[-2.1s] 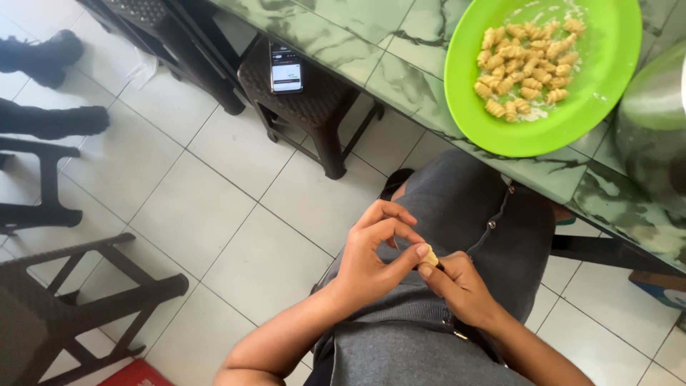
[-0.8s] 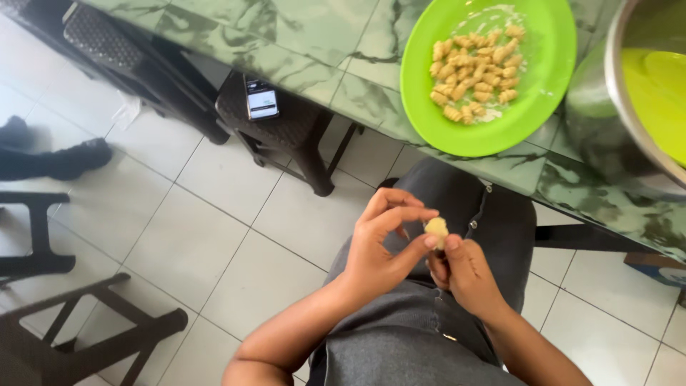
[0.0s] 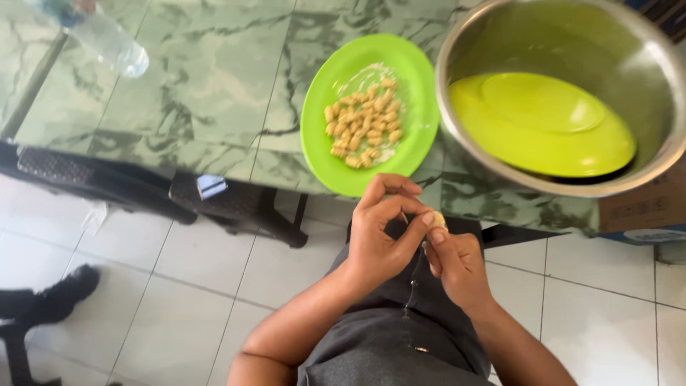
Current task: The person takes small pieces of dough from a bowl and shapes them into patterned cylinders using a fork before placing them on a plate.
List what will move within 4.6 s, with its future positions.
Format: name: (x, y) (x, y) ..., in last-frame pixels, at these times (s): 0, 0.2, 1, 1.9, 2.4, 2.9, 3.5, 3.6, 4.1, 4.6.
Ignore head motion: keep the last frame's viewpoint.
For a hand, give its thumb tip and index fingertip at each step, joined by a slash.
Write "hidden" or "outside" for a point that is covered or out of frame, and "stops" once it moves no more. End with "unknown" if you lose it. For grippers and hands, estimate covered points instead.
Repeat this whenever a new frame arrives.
metal fork: (436, 251) (455, 238) hidden hidden (463, 205) (458, 187) (457, 183) stops
small dough piece: (437, 222) (451, 222) (472, 197) (457, 185) (460, 185) (451, 152) (453, 139) stops
left hand: (428, 216)/(426, 213) (447, 212)/(443, 205) (474, 181)/(470, 177) (461, 165)/(459, 163) (464, 169)/(462, 161) (464, 163)/(445, 136) (456, 149)/(452, 137) (462, 154)/(455, 139) (452, 144)/(450, 133) (456, 152)/(454, 139)
right hand: (440, 231)/(441, 271) (470, 224)/(453, 259) (465, 205)/(470, 241) (463, 196)/(461, 231) (448, 202)/(450, 227) (463, 193)/(441, 206) (457, 193)/(436, 206) (457, 193)/(436, 206) (449, 195)/(431, 202) (454, 192)/(436, 202)

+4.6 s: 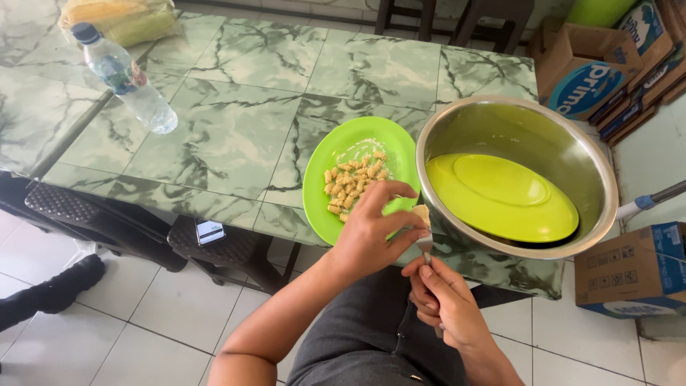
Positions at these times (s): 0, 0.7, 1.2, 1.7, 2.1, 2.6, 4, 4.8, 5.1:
metal fork: (427, 258) (421, 262) (419, 262) (419, 263) (416, 266) (408, 264) (380, 264) (485, 267) (541, 261)
small dough piece: (421, 217) (414, 217) (411, 212) (409, 210) (406, 213) (396, 215) (351, 225) (354, 152) hidden
left hand: (421, 234)/(419, 223) (412, 217)/(408, 210) (409, 218)/(402, 208) (403, 212)/(402, 207) (407, 222)/(403, 210) (395, 219)/(398, 217) (351, 231)/(358, 237) (358, 160)/(350, 151) (364, 157)/(357, 146)
right hand: (426, 267)/(410, 275) (414, 276)/(405, 281) (411, 278)/(403, 281) (409, 280)/(403, 282) (406, 283)/(401, 285) (409, 275)/(395, 291) (381, 273)/(373, 291) (481, 281)/(468, 290) (528, 281)/(522, 282)

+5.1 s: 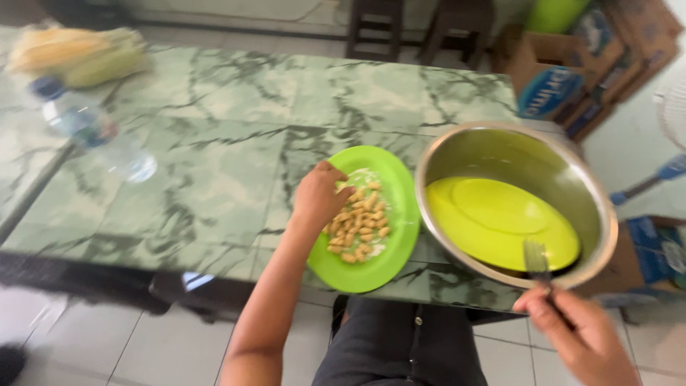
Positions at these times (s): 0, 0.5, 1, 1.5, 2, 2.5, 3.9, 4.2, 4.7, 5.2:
metal fork: (544, 285) (529, 239) (538, 240) (579, 203) (575, 200) (580, 205) (573, 206) (573, 211) (555, 229) (568, 248)
yellow-green oval plate: (502, 223) (491, 221) (499, 207) (504, 191) (502, 191) (506, 191) (501, 193) (501, 194) (495, 206) (498, 220)
small dough piece: hidden hidden hidden hidden hidden hidden hidden hidden (513, 256) (539, 319)
left hand: (353, 191)/(344, 179) (458, 229)/(440, 226) (485, 250)/(497, 241) (457, 243)/(458, 241) (465, 254)/(469, 246) (491, 245)/(500, 241) (483, 250)/(485, 249) (470, 245)/(481, 242) (514, 254)/(516, 251) (532, 328)/(547, 311)
right hand: (535, 308)/(528, 308) (537, 275)/(535, 235) (549, 251)/(550, 223) (557, 214)/(571, 196) (555, 214)/(573, 197) (559, 217)/(576, 201) (557, 221)/(576, 207) (555, 224)/(573, 211) (545, 247)/(559, 224) (549, 264)/(563, 244)

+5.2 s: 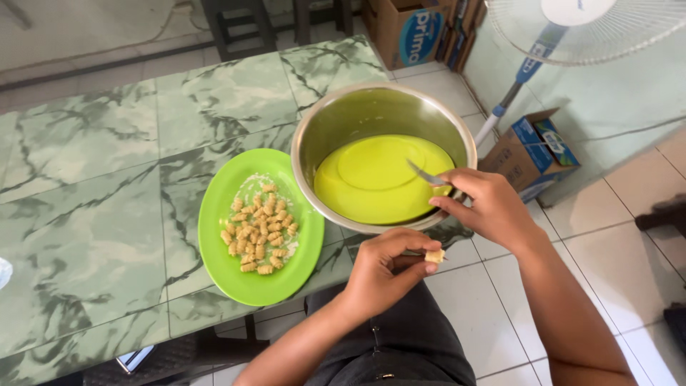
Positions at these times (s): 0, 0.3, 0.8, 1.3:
metal fork: (442, 182) (508, 247) (524, 309) (526, 323)
small dough piece: (434, 256) (454, 279) (480, 314) (492, 317)
left hand: (432, 266)/(438, 246) (452, 282)/(452, 269) (477, 314)/(481, 305) (488, 317)/(491, 309)
right hand: (433, 202)/(438, 180) (479, 261)/(476, 253) (492, 318)/(488, 316) (497, 322)/(491, 320)

